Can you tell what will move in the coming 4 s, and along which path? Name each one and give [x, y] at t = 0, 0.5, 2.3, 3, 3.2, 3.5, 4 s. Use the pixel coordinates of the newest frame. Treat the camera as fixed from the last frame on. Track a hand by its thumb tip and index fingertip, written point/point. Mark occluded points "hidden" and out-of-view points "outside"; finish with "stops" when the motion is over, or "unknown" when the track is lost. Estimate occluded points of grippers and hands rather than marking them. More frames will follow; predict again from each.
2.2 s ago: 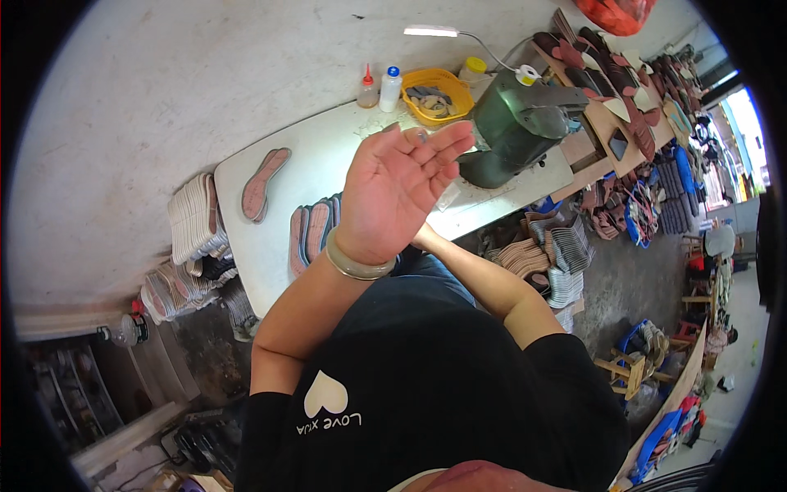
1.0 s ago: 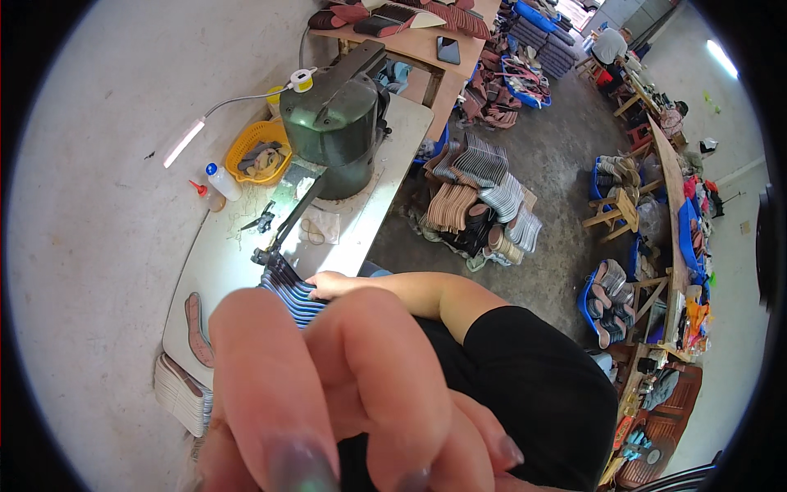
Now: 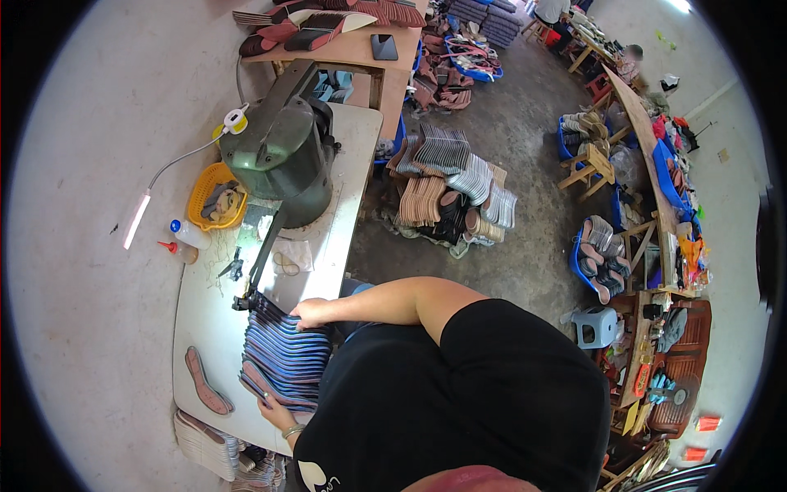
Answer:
pink insole with dark edging: [261, 383] [258, 381] [237, 338] [238, 325] [239, 328] [251, 327] [239, 290]
left hand: [264, 397]/[256, 399] [263, 397]/[258, 397] [234, 359]/[222, 353] [264, 330]/[268, 323] [260, 326]/[262, 322] [253, 323]/[255, 315] [241, 286]/[231, 286]
right hand: [300, 333]/[292, 325] [299, 331]/[290, 322] [266, 347]/[262, 349] [268, 318]/[266, 316] [259, 312]/[256, 310] [278, 330]/[259, 310] [265, 292]/[254, 276]

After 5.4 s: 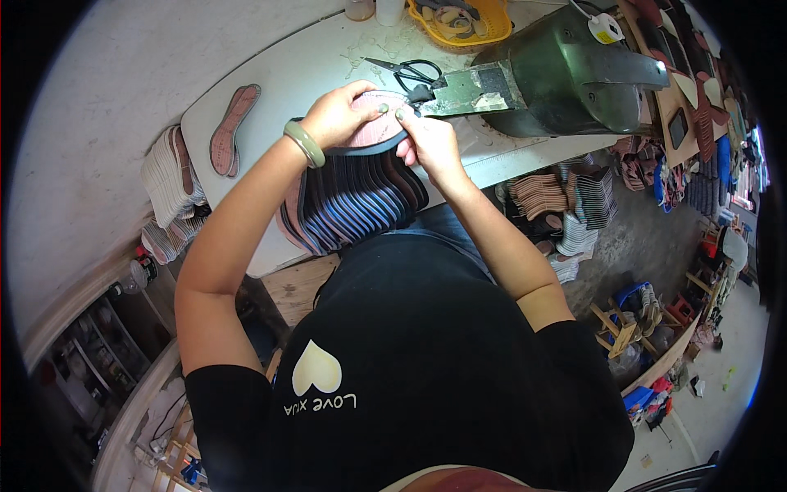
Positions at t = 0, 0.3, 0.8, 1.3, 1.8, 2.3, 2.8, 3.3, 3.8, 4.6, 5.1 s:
pink insole with dark edging: [366, 130] [370, 157] [402, 151] [400, 123] [387, 110] [359, 105] [346, 162] [406, 163] [403, 127] [288, 141] [234, 133]
left hand: [379, 113]/[379, 97] [388, 118]/[377, 100] [393, 109]/[362, 102] [364, 77]/[337, 87] [385, 76]/[362, 48] [387, 101]/[390, 89] [384, 109]/[385, 89] [396, 112]/[373, 97] [388, 78]/[364, 62] [308, 151]/[276, 127] [289, 202]/[273, 191]
right hand: [402, 114]/[400, 142] [411, 122]/[405, 139] [407, 203]/[388, 200] [439, 176]/[428, 192] [408, 136]/[397, 152] [400, 117]/[389, 139] [408, 116]/[398, 139] [421, 191]/[413, 177] [426, 147]/[419, 137] [321, 195]/[315, 181] [379, 202]/[371, 192]

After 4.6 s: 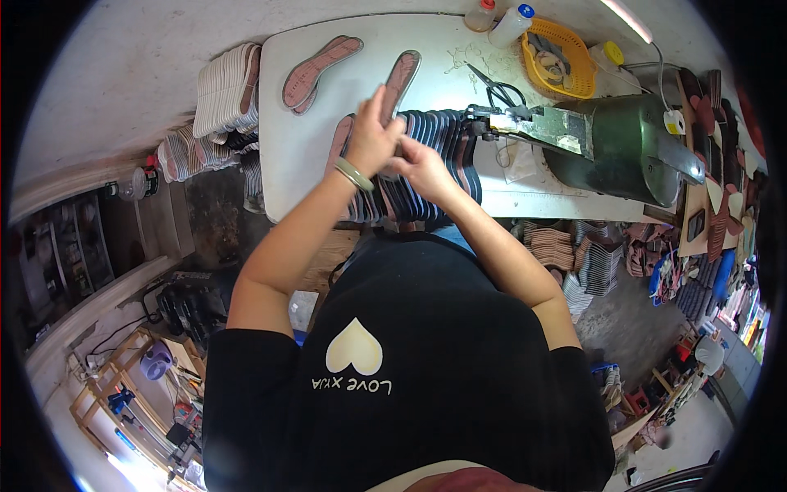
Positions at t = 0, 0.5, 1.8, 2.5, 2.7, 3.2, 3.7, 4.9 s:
pink insole with dark edging: [395, 96] [336, 70] stops
pink insole with dark edging: [338, 141] [333, 159] [455, 150] [490, 119] [484, 118] [475, 109] [455, 112] [489, 133]
left hand: [395, 117]/[374, 82] [340, 162]/[326, 146] [458, 151]/[465, 143] [489, 106]/[484, 97] [479, 94]/[478, 96] [487, 114]/[498, 100] [475, 108]/[484, 101] [483, 94]/[451, 83]
right hand: [390, 162]/[387, 148] [437, 192]/[431, 181] [467, 165]/[479, 144] [506, 150]/[509, 141] [485, 167]/[472, 172] [485, 136]/[476, 147] [497, 122]/[487, 143] [501, 154]/[498, 165]

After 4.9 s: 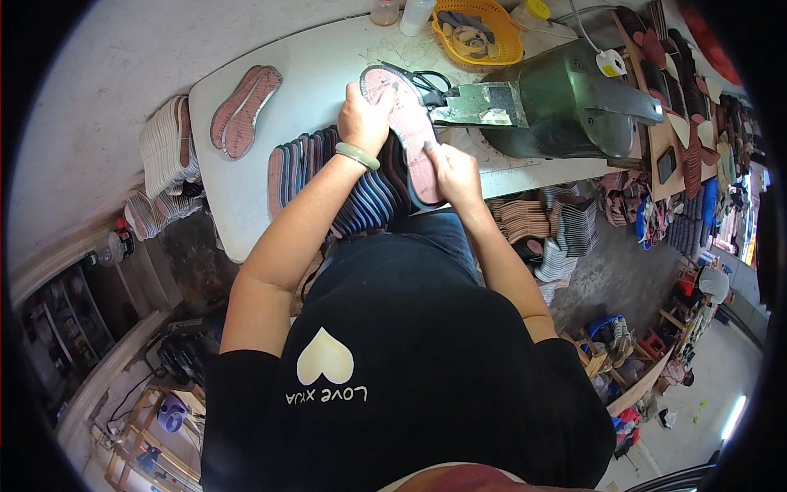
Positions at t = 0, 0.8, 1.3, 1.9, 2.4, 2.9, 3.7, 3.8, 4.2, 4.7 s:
pink insole with dark edging: [409, 130] [405, 107] [368, 102] [385, 161] [414, 139] [404, 117] [245, 113] [247, 113] stops
pink insole with dark edging: [274, 182] [274, 182] [274, 182] [274, 182] [274, 182] [274, 182] [274, 182] [274, 182] [265, 218] [326, 194]
left hand: [397, 92]/[365, 89] [413, 82]/[403, 54] [404, 102]/[407, 90] [406, 113]/[400, 92] [411, 89]/[391, 71] [399, 74]/[379, 61] [266, 133]/[252, 103] [268, 134]/[254, 107] [282, 196]/[266, 187] [341, 154]/[337, 132]
right hand: [428, 147]/[429, 159] [419, 134]/[403, 151] [415, 115]/[400, 137] [405, 161]/[395, 164] [425, 167]/[420, 156] [411, 142]/[409, 134] [368, 188]/[362, 172] [380, 195]/[375, 179] [360, 203]/[355, 193] [368, 180]/[363, 161]

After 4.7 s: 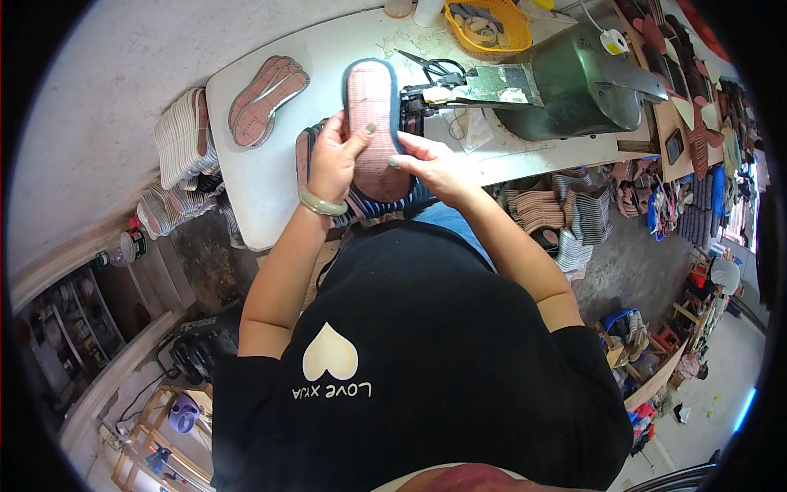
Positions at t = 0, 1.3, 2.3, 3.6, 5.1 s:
pink insole with dark edging: [374, 130] [424, 93] [411, 85] [434, 121] [401, 97]
left hand: [367, 129]/[362, 111] [426, 98]/[420, 86] [425, 90]/[432, 76] [429, 91]/[399, 83] [425, 89]/[429, 78]
right hand: [393, 155]/[387, 139] [437, 117]/[443, 100] [434, 112]/[424, 130] [437, 189]/[412, 184] [440, 97]/[429, 120]

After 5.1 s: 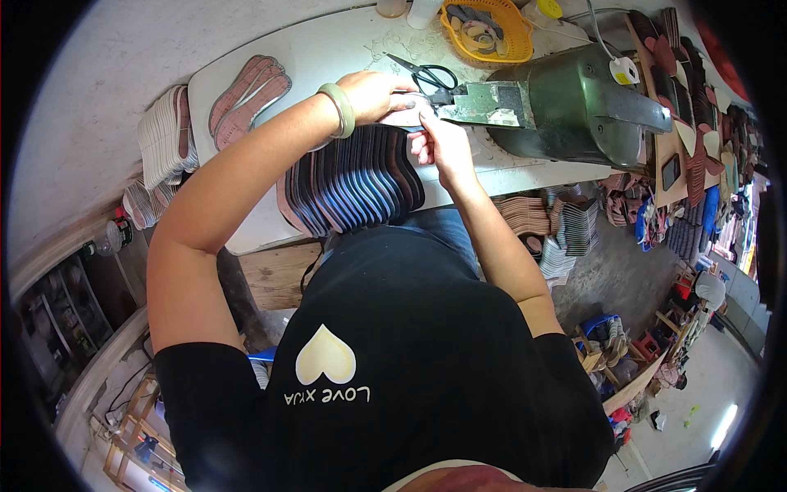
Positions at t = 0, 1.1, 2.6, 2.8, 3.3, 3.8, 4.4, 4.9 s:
pink insole with dark edging: [381, 116] [418, 125] [477, 222] [483, 248] [490, 243] [459, 208] [364, 122] [246, 101]
left hand: [409, 104]/[416, 90] [415, 76]/[398, 54] [478, 243]/[517, 218] [474, 230]/[511, 222] [466, 201]/[498, 210] [431, 178]/[468, 178] [339, 140]/[358, 116] [244, 137]/[240, 104]
right hand: [425, 114]/[412, 137] [431, 151]/[425, 141] [511, 286]/[514, 240] [555, 307]/[528, 262] [535, 306]/[530, 250] [494, 251]/[506, 212] [409, 253]/[399, 239] [423, 233]/[418, 221]

